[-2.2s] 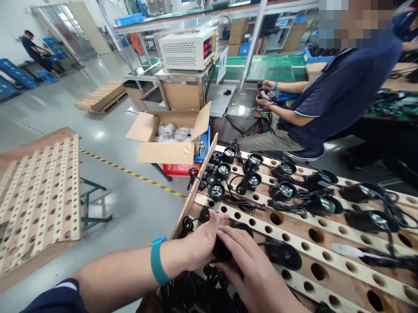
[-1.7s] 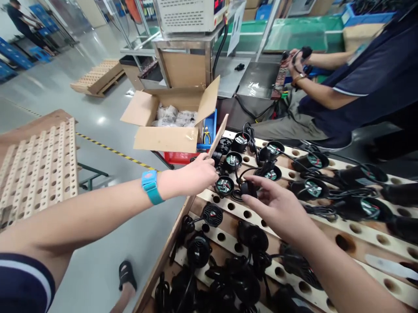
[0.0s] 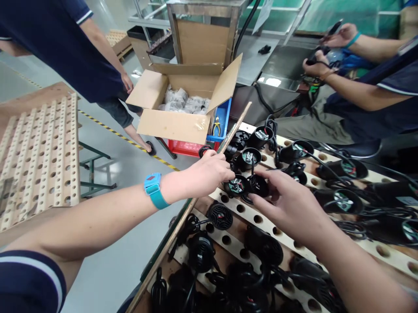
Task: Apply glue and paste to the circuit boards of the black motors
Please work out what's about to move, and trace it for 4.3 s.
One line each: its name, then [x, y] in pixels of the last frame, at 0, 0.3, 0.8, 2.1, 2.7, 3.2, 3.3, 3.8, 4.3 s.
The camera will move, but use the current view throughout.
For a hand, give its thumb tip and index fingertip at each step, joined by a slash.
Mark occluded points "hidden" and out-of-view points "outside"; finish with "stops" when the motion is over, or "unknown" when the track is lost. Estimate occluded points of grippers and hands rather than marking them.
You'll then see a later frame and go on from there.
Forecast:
round black motor cap: [257, 185] [246, 199] [247, 195] [243, 185] [242, 186] [242, 187] [242, 188] [240, 187] [239, 188]
right hand: [253, 193]/[251, 173] [245, 207]/[239, 186] [243, 204]/[239, 185] [242, 192]/[238, 175] [239, 193]/[239, 177] [245, 195]/[237, 182] [245, 195]/[237, 183] [244, 196]/[237, 178] [244, 196]/[238, 183]

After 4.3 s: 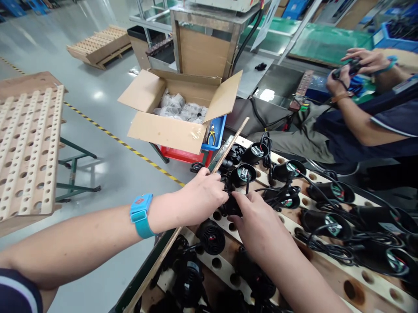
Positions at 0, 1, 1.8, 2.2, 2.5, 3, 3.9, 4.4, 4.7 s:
left hand: [214, 198]/[216, 205] [213, 199]/[216, 207] [222, 210]/[224, 208] [219, 219]/[227, 202] [220, 217]/[225, 205] [219, 217]/[225, 205] [220, 221]/[227, 207] stops
right hand: [237, 215]/[231, 201] [237, 213]/[229, 191] [240, 207]/[231, 194] [236, 209]/[229, 190] [233, 210]/[228, 191] [238, 198]/[240, 205] [238, 198]/[243, 206] stops

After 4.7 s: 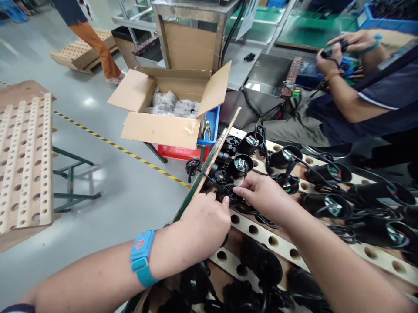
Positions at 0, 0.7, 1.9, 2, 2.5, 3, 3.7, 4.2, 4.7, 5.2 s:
left hand: [218, 214]/[226, 199] [218, 215]/[227, 200] [219, 211]/[226, 199] [220, 209]/[226, 199] [224, 208]/[226, 199] [221, 210]/[226, 200] [210, 211]/[225, 204] [210, 209]/[226, 202] [214, 208]/[226, 200] [210, 209]/[225, 203]
right hand: [235, 189]/[243, 195] [236, 189]/[242, 197] [236, 190]/[243, 196] [236, 190]/[243, 196] [228, 187]/[240, 193] [223, 188]/[236, 186] [220, 191]/[235, 180] [221, 189]/[235, 180] [222, 185]/[236, 182] [221, 188]/[236, 178]

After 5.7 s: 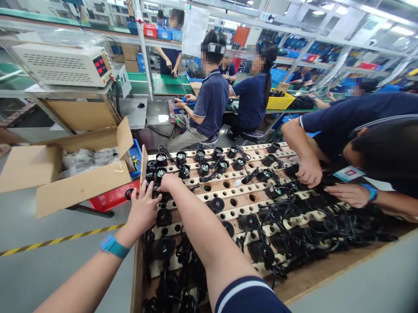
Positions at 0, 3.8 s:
left hand: [155, 205]/[162, 197] [162, 287]/[168, 283]
right hand: [157, 193]/[165, 179] [160, 198]/[159, 186]

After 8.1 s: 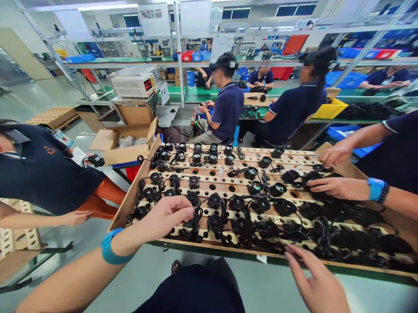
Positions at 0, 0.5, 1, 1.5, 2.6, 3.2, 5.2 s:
black motor with cable: [251, 173] [251, 173] [251, 173] [251, 173] [215, 185] stops
left hand: [192, 210]/[191, 216] [249, 189]/[249, 192] [251, 202]/[252, 203] [252, 196]/[253, 194] [193, 176]/[193, 175] [187, 177]/[185, 177] [248, 191]/[245, 191]
right hand: [287, 257]/[286, 247] [279, 181]/[270, 183] [255, 189]/[253, 188] [250, 188]/[250, 186] [211, 181]/[217, 180] [211, 177]/[214, 179] [276, 177]/[278, 181]

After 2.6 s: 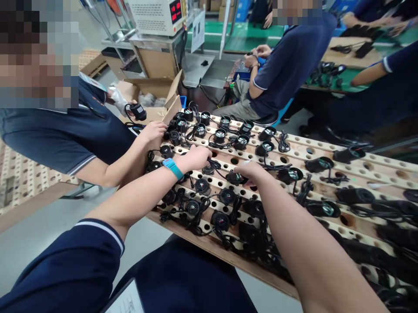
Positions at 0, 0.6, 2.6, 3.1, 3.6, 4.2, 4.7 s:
left hand: [209, 163]/[210, 161] [202, 162]/[200, 161] [282, 205]/[276, 203] [302, 196]/[297, 198] [304, 194]/[299, 194] [302, 190]/[305, 194] [288, 177]/[290, 182]
right hand: [232, 172]/[239, 172] [233, 166]/[236, 169] [331, 190]/[332, 195] [353, 195]/[351, 197] [295, 182]/[286, 167] [296, 181]/[291, 167] [292, 177]/[291, 169]

